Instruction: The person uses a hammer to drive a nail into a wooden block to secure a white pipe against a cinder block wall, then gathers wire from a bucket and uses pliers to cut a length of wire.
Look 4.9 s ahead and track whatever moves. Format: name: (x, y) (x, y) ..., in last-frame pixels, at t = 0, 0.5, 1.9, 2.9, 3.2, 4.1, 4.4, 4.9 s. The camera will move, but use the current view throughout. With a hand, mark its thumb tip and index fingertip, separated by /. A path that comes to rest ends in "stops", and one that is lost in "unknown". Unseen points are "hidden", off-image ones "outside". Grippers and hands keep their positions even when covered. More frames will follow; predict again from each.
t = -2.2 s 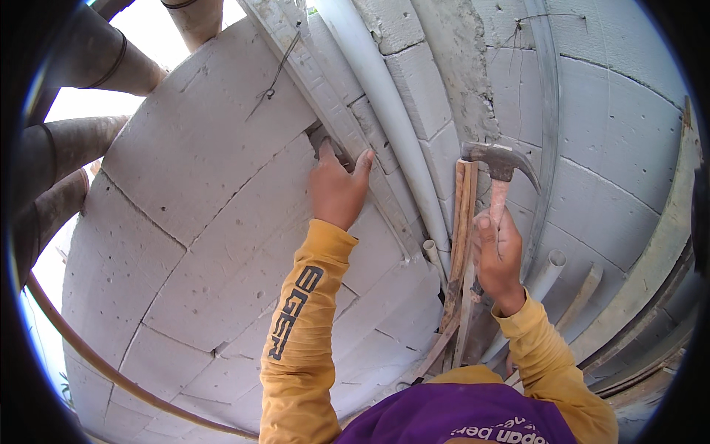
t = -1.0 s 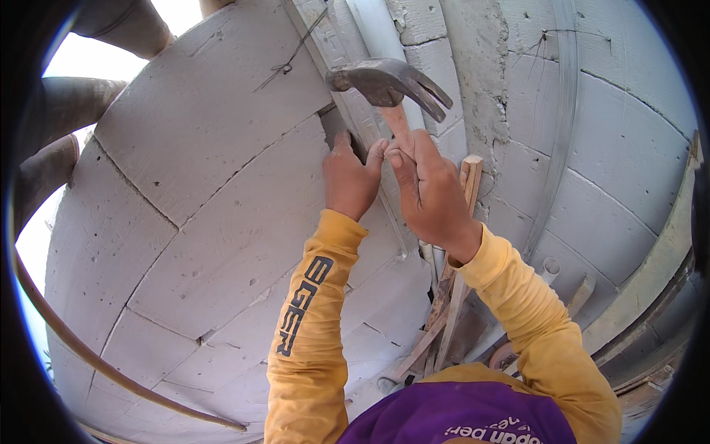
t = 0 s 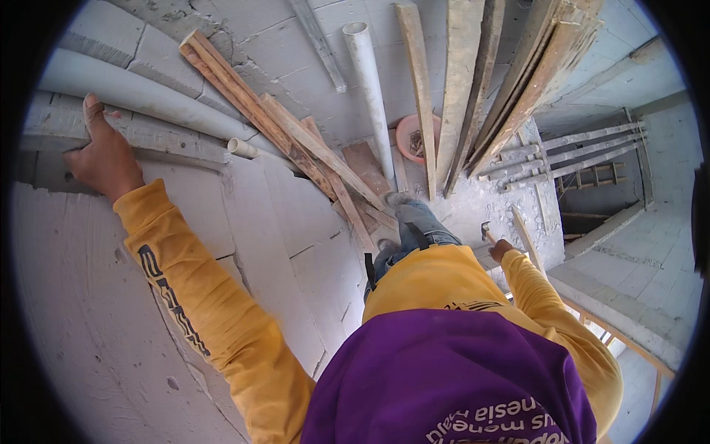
claw hammer with pale pink handle: (489, 235) hidden (477, 332) hidden hidden hidden hidden hidden
left hand: (95, 93)/(95, 121) (96, 95)/(88, 127) (438, 172)/(431, 162) (400, 201)/(395, 200) (466, 179)/(459, 178) (441, 153)/(437, 152) (437, 160)/(432, 156) (438, 164)/(433, 159)
right hand: (489, 250)/(496, 251) (467, 319)/(471, 322) (468, 329)/(465, 333) (503, 266)/(503, 263) (494, 255)/(495, 252) (482, 243)/(487, 243) (485, 238)/(494, 241) unknown

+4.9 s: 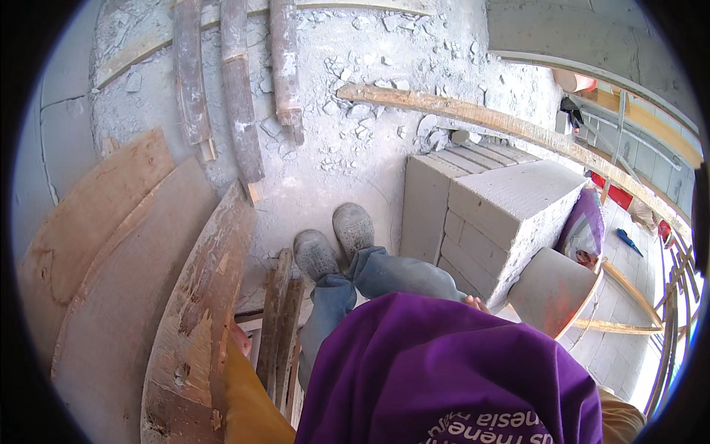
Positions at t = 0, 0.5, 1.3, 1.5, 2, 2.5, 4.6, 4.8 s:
thin white string: hidden hidden hidden hidden hidden hidden (616, 382) (625, 361)
left hand: (227, 252)/(218, 255) (227, 244)/(215, 247) (259, 408)/(234, 396) outside/(267, 434) unknown

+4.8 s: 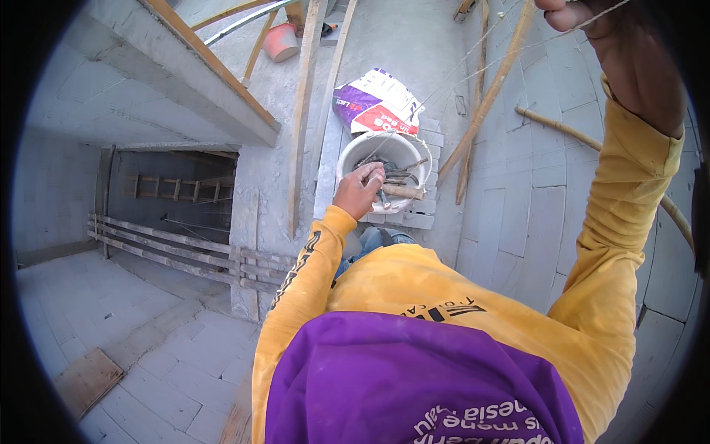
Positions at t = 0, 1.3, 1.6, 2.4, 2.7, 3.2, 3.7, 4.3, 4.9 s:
bent metal rebar clamp: (408, 168) (408, 168) (408, 168) (408, 168) (400, 171) (398, 172) (398, 169) (388, 177) (386, 169)
left hand: (381, 176)/(382, 168) (287, 302)/(287, 299) (288, 322)/(294, 321) (292, 344)/(291, 341) (310, 357)/(310, 355) (314, 346)/(311, 344) (318, 342)/(316, 340) (319, 338)/(315, 336) (314, 321)/(314, 319)

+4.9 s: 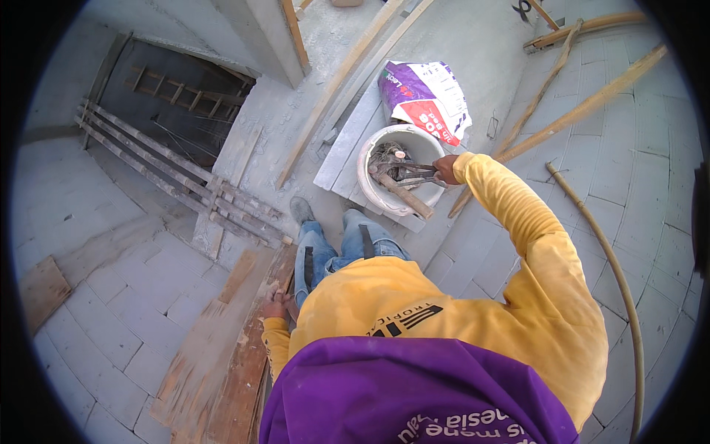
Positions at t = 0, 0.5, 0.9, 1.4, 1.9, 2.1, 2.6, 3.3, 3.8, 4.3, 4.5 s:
bent metal rebar clamp: (415, 173) (423, 198) (442, 206) (411, 209) (425, 206) (427, 201) (451, 195) (420, 256) (504, 107) (487, 94) (487, 94)
left hand: (279, 290)/(278, 286) (270, 278)/(271, 277) (264, 236)/(264, 231) (381, 202)/(388, 185) (404, 208)/(400, 202) (408, 217)/(404, 212) (373, 186)/(369, 175) (255, 251)/(252, 243) (265, 216)/(265, 215) (264, 265)/(264, 264) (253, 253)/(254, 252)
right hand: (436, 179)/(438, 176) (441, 212)/(443, 215) (464, 230)/(467, 228) (455, 244)/(451, 235) (467, 249)/(464, 233) (461, 243)/(459, 227) (458, 225)/(460, 226) (420, 273)/(420, 273) (515, 144)/(523, 147) (435, 229)/(437, 228) (434, 232)/(433, 231)

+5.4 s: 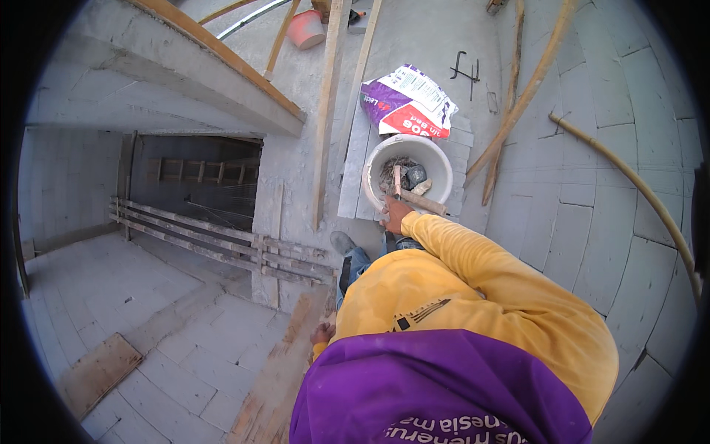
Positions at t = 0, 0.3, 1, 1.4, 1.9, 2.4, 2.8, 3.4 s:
hatchet with thick wooden handle: (422, 202) (422, 202) (422, 202) (431, 178) (468, 176) (493, 187) (477, 95) (477, 95)
left hand: (322, 321)/(323, 322) (318, 316)/(318, 317) (317, 313)/(317, 315) (317, 311)/(317, 311) (319, 310)/(319, 310) (308, 284)/(308, 283) (322, 290)/(321, 289) (330, 292)/(331, 291)
right hand: (382, 221)/(383, 202) (414, 206)/(410, 202) (432, 212)/(435, 205) (431, 183)/(436, 173) (493, 163)/(494, 167) (518, 164)/(521, 169) (479, 130)/(480, 137) (405, 161)/(407, 172)

